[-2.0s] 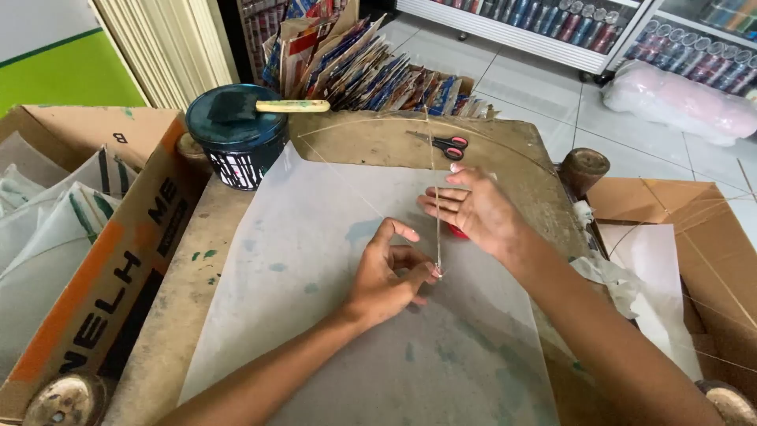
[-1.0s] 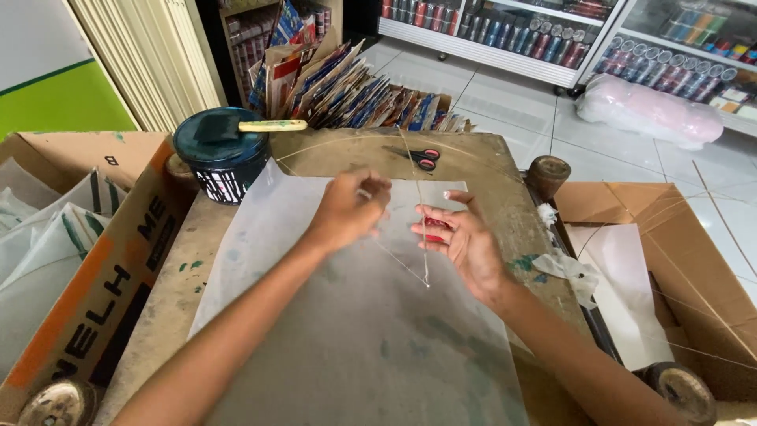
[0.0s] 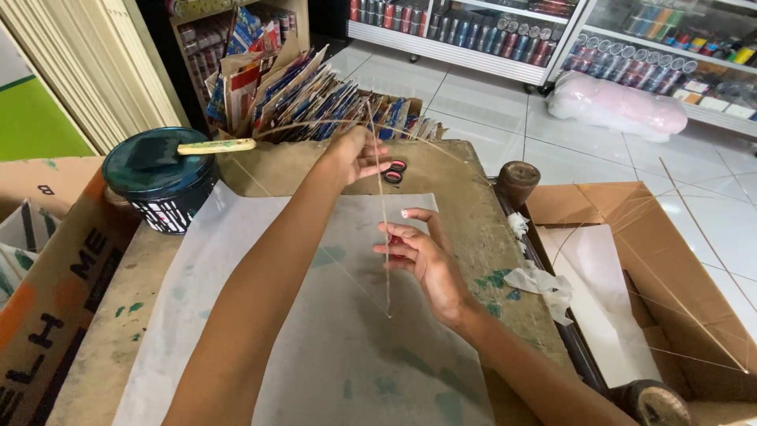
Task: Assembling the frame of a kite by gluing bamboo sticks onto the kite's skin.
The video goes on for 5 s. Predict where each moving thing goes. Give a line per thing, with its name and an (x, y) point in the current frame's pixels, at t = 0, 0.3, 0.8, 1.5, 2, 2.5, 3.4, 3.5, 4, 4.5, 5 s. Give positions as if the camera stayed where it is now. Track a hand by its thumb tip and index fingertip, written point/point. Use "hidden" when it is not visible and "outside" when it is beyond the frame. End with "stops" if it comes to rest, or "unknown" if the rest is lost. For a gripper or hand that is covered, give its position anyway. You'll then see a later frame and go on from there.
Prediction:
bamboo kite frame with string: (383, 211) (384, 211) (385, 236) (307, 297) (288, 308) (281, 323) (275, 326) (275, 325) (273, 325) (267, 325) (265, 326)
left hand: (371, 140)/(379, 143) (374, 122)/(385, 135) (383, 151)/(398, 158) (281, 224)/(306, 236) (308, 233)/(294, 224) (378, 229)/(382, 229) (373, 220)/(382, 225) (377, 220)/(385, 224) (374, 216)/(376, 224) (368, 211)/(369, 220) (363, 208)/(360, 222)
right hand: (408, 235)/(407, 213) (417, 240)/(411, 223) (440, 289)/(426, 271) (412, 236)/(413, 184) (399, 232)/(400, 194) (400, 239)/(399, 202) (433, 237)/(414, 230) (431, 238)/(412, 230) (441, 228)/(417, 225) (450, 228)/(423, 225) (449, 233)/(422, 226)

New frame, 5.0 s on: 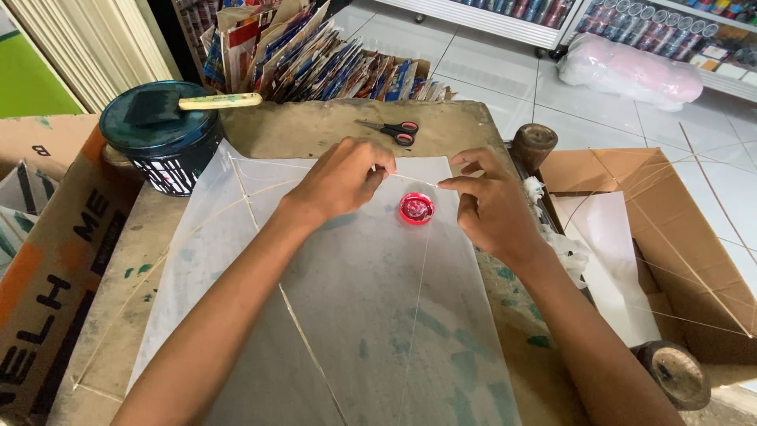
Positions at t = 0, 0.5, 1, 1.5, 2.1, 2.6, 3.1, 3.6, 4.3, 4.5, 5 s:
right hand: (470, 198)/(441, 190) (473, 195)/(446, 184) (444, 226)/(427, 213) (428, 231)/(430, 224) (430, 228)/(424, 211) (432, 231)/(426, 201) (446, 215)/(439, 193) (453, 211)/(435, 189) (454, 212)/(433, 191) (453, 212)/(434, 190) (446, 219)/(420, 188)

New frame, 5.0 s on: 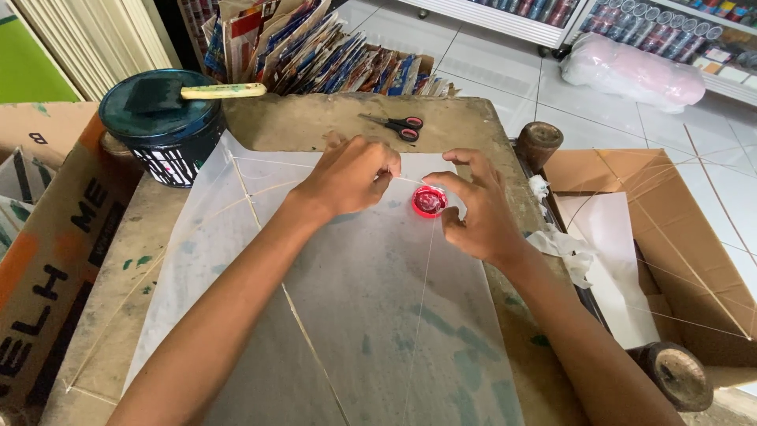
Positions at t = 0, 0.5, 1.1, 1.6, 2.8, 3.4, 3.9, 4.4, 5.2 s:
bamboo kite frame with string: (284, 288) (285, 289) (287, 289) (294, 291) (356, 269) (398, 265) (415, 279) (430, 290) (433, 293)
left hand: (386, 173)/(385, 184) (384, 174)/(387, 184) (387, 176)/(388, 187) (402, 185)/(405, 194) (304, 183)/(312, 184) (356, 158)/(361, 156) (361, 165)/(361, 148) (310, 159)/(311, 153) (304, 163)/(306, 156)
right hand: (451, 216)/(425, 184) (455, 218)/(428, 186) (453, 218)/(427, 188) (450, 203)/(455, 134) (497, 188)/(510, 140) (378, 159)/(362, 86) (441, 172)/(423, 108) (475, 204)/(468, 148) (493, 202)/(489, 147)

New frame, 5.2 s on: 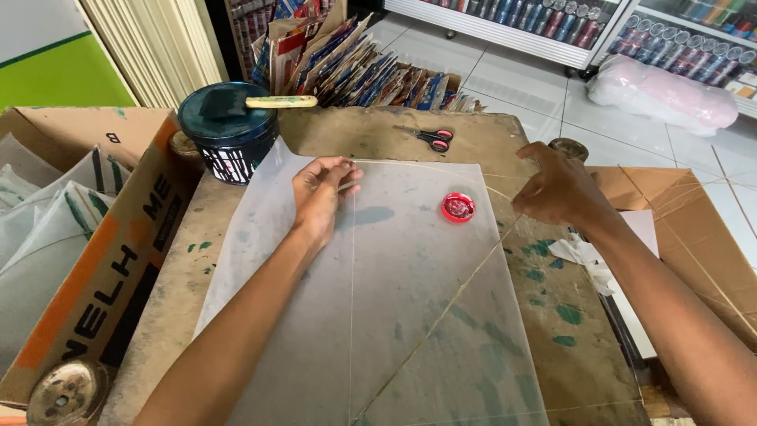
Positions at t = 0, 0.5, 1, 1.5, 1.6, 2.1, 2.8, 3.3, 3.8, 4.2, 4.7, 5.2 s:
small red glue cap: (458, 207) (458, 207) (458, 207) (456, 207) (456, 208) (456, 209) (415, 213) (413, 211) (400, 195) (401, 199) (406, 197) (412, 219)
right hand: (520, 208)/(518, 159) (518, 216)/(516, 160) (491, 210)/(496, 168) (464, 226)/(461, 222) (464, 226)/(460, 223) (453, 227)/(454, 223) (422, 233)/(420, 228) (408, 229)/(417, 213) (402, 209)/(407, 207) (400, 213)/(411, 210) (404, 211)/(414, 208) (407, 230)/(415, 201)

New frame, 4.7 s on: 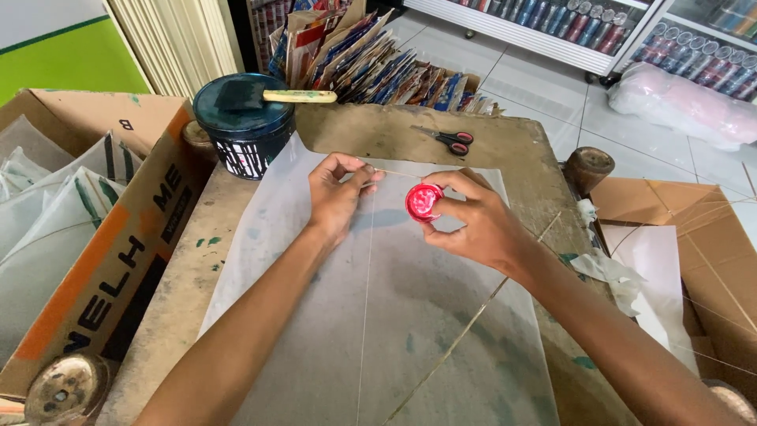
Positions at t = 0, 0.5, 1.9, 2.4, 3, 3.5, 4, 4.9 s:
small red glue cap: (425, 202) (428, 225) stops
right hand: (423, 217)/(433, 215) (424, 237)/(434, 207) (399, 180)/(386, 166) (398, 181)/(383, 165) (405, 182)/(385, 168) (413, 183)/(392, 170) (414, 182)/(394, 168) (408, 185)/(389, 173)

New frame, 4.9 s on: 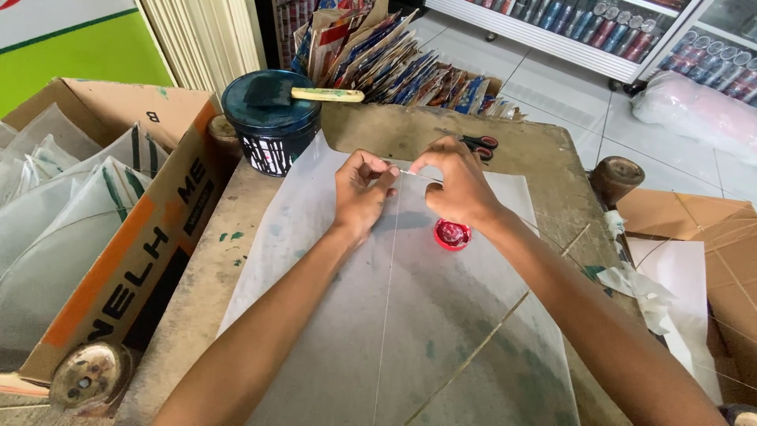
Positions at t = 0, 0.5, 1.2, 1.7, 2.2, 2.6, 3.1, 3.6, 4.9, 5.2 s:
small red glue cap: (452, 233) (452, 233) (451, 233) (436, 206) (439, 198) (440, 209) (435, 226) stops
right hand: (432, 189)/(412, 175) (433, 190)/(411, 171) (461, 257)/(453, 237) (437, 224)/(453, 216) (438, 215)/(452, 214) (442, 228)/(452, 211) (429, 181)/(412, 165) (427, 180)/(407, 168) (432, 187)/(410, 173) (432, 188)/(409, 173)

